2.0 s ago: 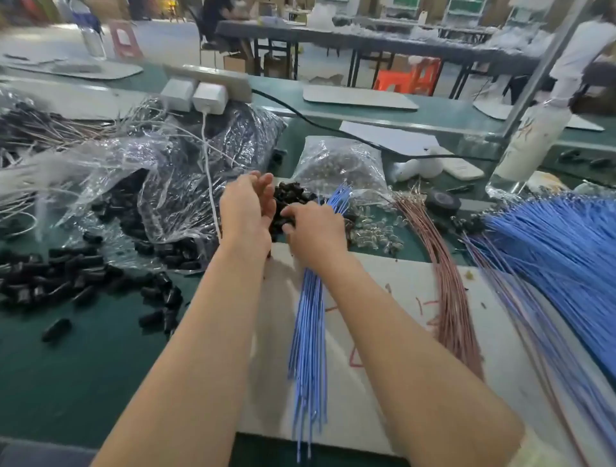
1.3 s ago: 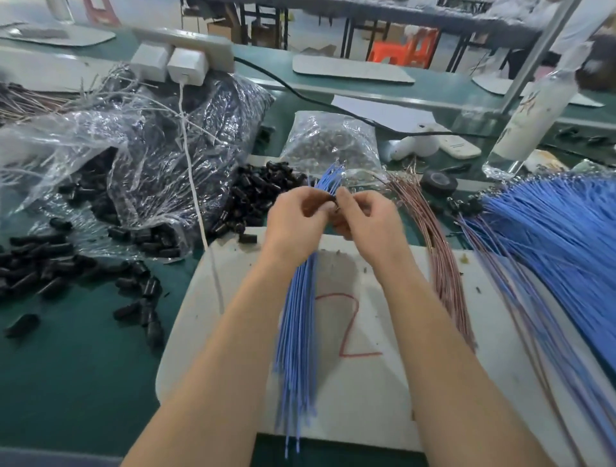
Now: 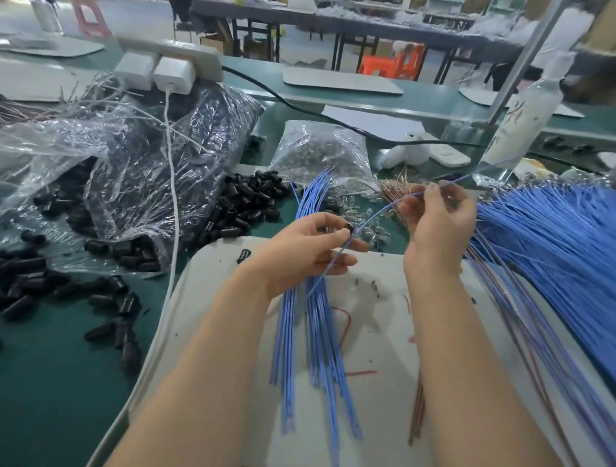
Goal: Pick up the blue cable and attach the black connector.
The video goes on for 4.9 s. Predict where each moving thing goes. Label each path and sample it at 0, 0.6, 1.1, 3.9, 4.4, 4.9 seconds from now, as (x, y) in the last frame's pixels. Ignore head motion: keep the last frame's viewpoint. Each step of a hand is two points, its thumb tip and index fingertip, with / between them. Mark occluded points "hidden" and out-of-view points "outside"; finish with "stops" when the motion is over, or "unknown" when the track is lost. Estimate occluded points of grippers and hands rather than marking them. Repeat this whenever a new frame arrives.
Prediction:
black connector: (347, 229) (310, 212) (310, 217) (324, 200) (324, 203) (332, 207)
blue cable: (390, 206) (435, 186) (433, 185) (316, 351) stops
left hand: (349, 233)/(348, 231) (313, 217)/(313, 208) (315, 221)/(315, 213) (331, 207)/(325, 202) (326, 211)/(326, 206) (332, 213)/(329, 205)
right hand: (433, 185)/(438, 185) (420, 184)/(407, 181) (424, 181)/(408, 183) unknown

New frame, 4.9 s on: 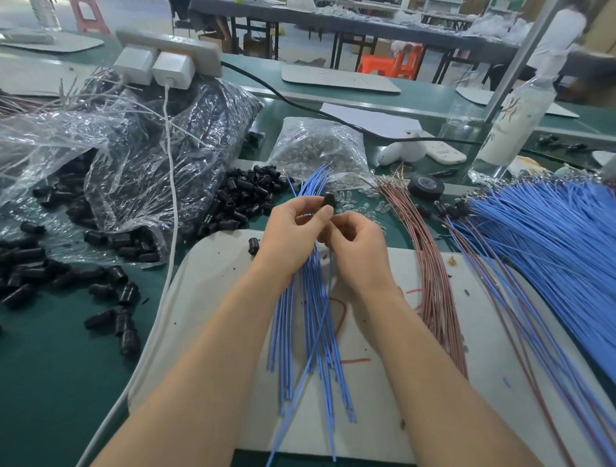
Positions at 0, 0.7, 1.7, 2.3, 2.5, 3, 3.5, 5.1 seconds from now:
black connector: (329, 200) (326, 198) (308, 189) (375, 225) (373, 230) (351, 220) (349, 220) (268, 183)
blue cable: (318, 342) (321, 342) (294, 335) (332, 344) (327, 347) (314, 344) (312, 345) (281, 271)
brown cable: hidden hidden (420, 270) (384, 205) (435, 188) (393, 195) (432, 178) (249, 333)
left hand: (329, 206)/(327, 199) (329, 207)/(328, 199) (313, 196)/(316, 195) (372, 235)/(378, 229) (371, 236)/(382, 236) (354, 227)/(354, 222) (354, 226)/(355, 223) (272, 189)/(282, 190)
right hand: (311, 221)/(302, 224) (320, 218)/(314, 229) (405, 238)/(412, 244) (389, 177)/(393, 157) (434, 180)/(440, 168) (376, 197)/(363, 210) (386, 194)/(383, 193) unknown

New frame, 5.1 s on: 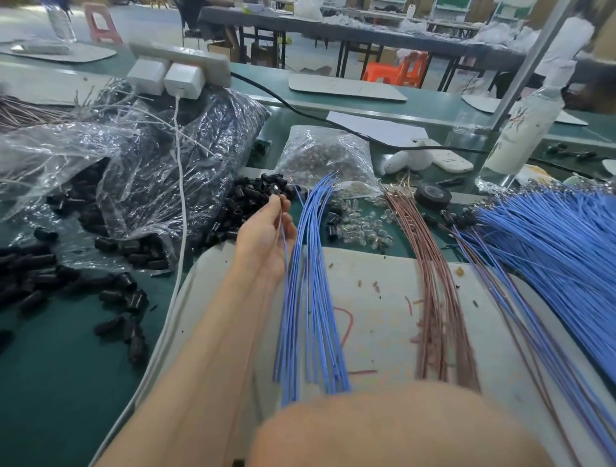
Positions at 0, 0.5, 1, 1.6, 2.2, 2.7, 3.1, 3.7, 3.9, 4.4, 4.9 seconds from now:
black connector: (275, 192) (338, 197) (337, 199) (307, 184) (302, 195) (313, 209) (317, 210) (335, 214) (332, 221) (328, 218) (334, 219)
blue cable: (288, 279) (314, 352) (311, 349) (316, 340) (313, 341) hidden hidden hidden hidden hidden hidden
brown cable: (255, 342) (303, 337) (314, 334) (333, 326) (313, 351) (320, 355) (321, 358) (316, 358) (310, 364) (296, 367) (298, 370)
small clear bulb: hidden hidden hidden hidden hidden hidden hidden hidden (339, 210) (350, 220) (344, 214)
left hand: (280, 198)/(289, 199) (337, 208)/(338, 202) (338, 208)/(338, 200) (308, 192)/(312, 184) (304, 198)/(306, 193) (315, 214)/(321, 204) (317, 216)/(325, 204) (333, 220)/(341, 210) (336, 226)/(335, 210) (324, 222)/(328, 222) (327, 218)/(334, 220)

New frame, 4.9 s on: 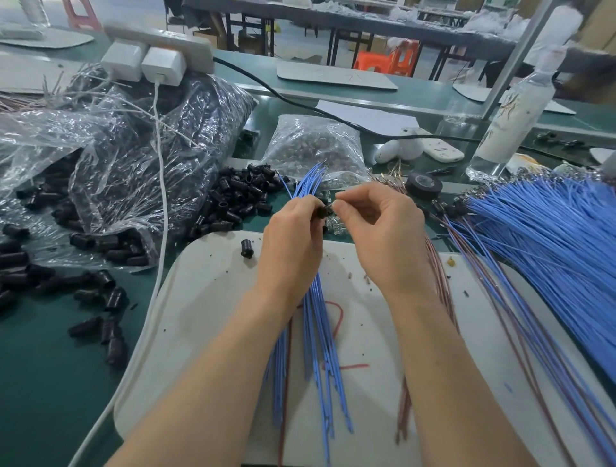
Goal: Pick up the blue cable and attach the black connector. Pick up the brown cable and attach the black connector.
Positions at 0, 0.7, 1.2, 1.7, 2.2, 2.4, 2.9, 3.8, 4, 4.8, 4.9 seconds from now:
black connector: (322, 211) (337, 222) (340, 231) (330, 224) (424, 45) (461, 136) hidden hidden hidden hidden hidden
blue cable: hidden hidden hidden hidden (494, 243) (566, 270) hidden hidden hidden hidden hidden
brown cable: (288, 366) (282, 371) (280, 382) (278, 383) (497, 242) (568, 264) hidden hidden hidden hidden hidden
small clear bulb: (332, 205) (349, 216) (350, 224) (339, 215) hidden hidden hidden hidden hidden hidden hidden
black connector: hidden hidden hidden hidden hidden hidden hidden hidden (341, 205) (293, 196) (294, 197)
left hand: (315, 210)/(323, 211) (337, 224)/(337, 216) (340, 231)/(338, 228) (332, 225)/(330, 222) (440, 41)/(436, 60) (479, 150)/(478, 156) (455, 171)/(455, 176) (337, 194)/(337, 190) (344, 211)/(341, 208) (294, 198)/(296, 198) (296, 202)/(299, 201)
right hand: (334, 202)/(334, 199) (351, 209)/(352, 214) (350, 223)/(354, 226) (340, 213)/(338, 216) (501, 190)/(448, 220) (565, 255)/(565, 268) (454, 234)/(461, 227) (325, 181)/(341, 187) (350, 193)/(347, 198) (301, 238)/(321, 240) (293, 252)/(316, 254)

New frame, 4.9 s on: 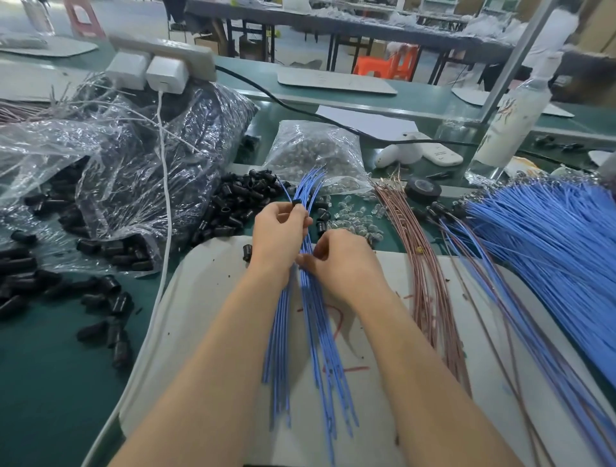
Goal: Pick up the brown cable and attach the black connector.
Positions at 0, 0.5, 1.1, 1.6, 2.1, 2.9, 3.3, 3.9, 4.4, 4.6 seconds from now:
black connector: (296, 202) (297, 206) (356, 213) (323, 209) (344, 212) (344, 214) (348, 218) (333, 215) (343, 213) (348, 218)
blue cable: (307, 265) (386, 190) (455, 184) (451, 196) (455, 193) (455, 199) (457, 198) (457, 196) (459, 208) (458, 201)
left hand: (298, 207)/(301, 206) (300, 206)/(301, 209) (354, 221)/(359, 217) (322, 217)/(329, 205) (341, 215)/(347, 202) (341, 220)/(346, 210) (342, 224)/(349, 213) (332, 219)/(338, 209) (339, 218)/(346, 206) (345, 224)/(351, 209)
right hand: (296, 256)/(318, 258) (380, 173)/(370, 172) (371, 202)/(364, 211) (392, 179)/(388, 183) (395, 181)/(388, 190) (378, 199)/(374, 201) (368, 202)/(368, 204) (371, 194)/(368, 197) (362, 200)/(362, 201) (362, 200)/(358, 203)

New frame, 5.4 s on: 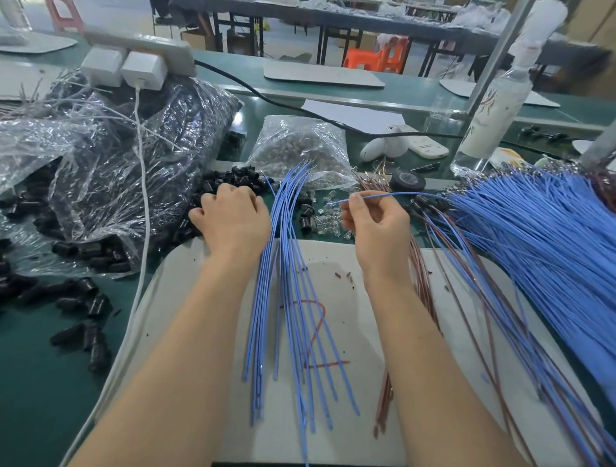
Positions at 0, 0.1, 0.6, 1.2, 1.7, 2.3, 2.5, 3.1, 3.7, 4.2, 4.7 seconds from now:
blue cable: (438, 197) (439, 198) (438, 200) (435, 203) (428, 195) (435, 202) (437, 206) (438, 213) (345, 277) (272, 328) (277, 344)
black connector: hidden hidden hidden (312, 214) (313, 216) (327, 217) (331, 214) (331, 217) (320, 204) (311, 193) (321, 198)
left hand: (253, 196)/(249, 200) (247, 201)/(245, 196) (248, 209)/(251, 199) (313, 210)/(313, 208) (313, 222)/(316, 214) (322, 220)/(331, 206) (324, 219)/(332, 212) (335, 222)/(338, 211) unknown
right hand: (353, 195)/(349, 198) (354, 196)/(350, 198) (352, 199)/(349, 200) (358, 197)/(355, 198) (342, 199)/(340, 202) (340, 197)/(334, 199) (350, 194)/(338, 203) (337, 188)/(328, 180) unknown

